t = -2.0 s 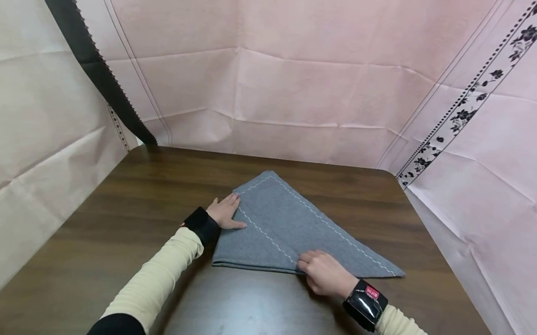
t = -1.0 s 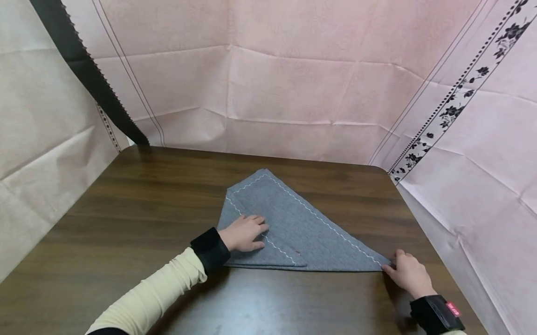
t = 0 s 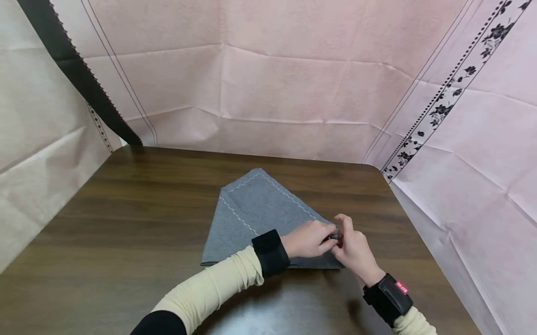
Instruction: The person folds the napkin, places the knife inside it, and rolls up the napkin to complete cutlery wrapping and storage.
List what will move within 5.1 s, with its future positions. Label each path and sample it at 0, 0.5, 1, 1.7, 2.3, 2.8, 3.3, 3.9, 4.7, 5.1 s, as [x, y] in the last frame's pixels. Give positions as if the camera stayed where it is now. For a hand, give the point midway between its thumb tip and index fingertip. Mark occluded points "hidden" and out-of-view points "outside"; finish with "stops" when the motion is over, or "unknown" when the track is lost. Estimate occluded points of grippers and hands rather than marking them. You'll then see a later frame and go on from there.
gray napkin with white stitching: [265, 221] [264, 219] [261, 223] [252, 224] stops
left hand: [333, 242] [301, 231] [245, 220] [198, 253] [198, 258] [209, 253] [219, 263] [224, 254] [222, 247] [223, 241]
right hand: [334, 232] [322, 246] [307, 251] [292, 262] [285, 213] [281, 214] [276, 266] [282, 260] [282, 245] [279, 239]

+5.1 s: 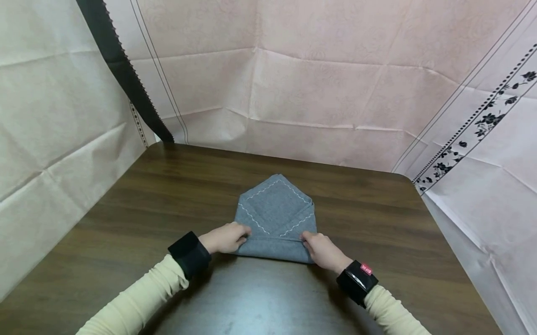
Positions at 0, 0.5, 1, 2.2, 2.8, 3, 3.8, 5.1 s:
left hand: [244, 241] [254, 242] [259, 252] [247, 245] [241, 239] [239, 233] [237, 230] [238, 239]
right hand: [300, 244] [306, 241] [302, 244] [306, 254] [309, 249] [311, 244] [314, 242] [313, 253]

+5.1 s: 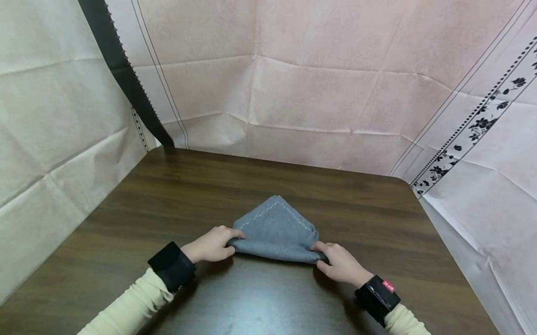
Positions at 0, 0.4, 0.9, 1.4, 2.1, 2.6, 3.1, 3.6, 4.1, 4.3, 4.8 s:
left hand: [238, 242] [236, 233] [237, 226] [237, 224] [254, 238] [250, 246] [247, 233] [256, 240] [255, 240] [253, 231] [257, 223]
right hand: [312, 255] [314, 245] [313, 237] [313, 236] [302, 244] [305, 256] [310, 246] [297, 246] [297, 247] [299, 236] [297, 227]

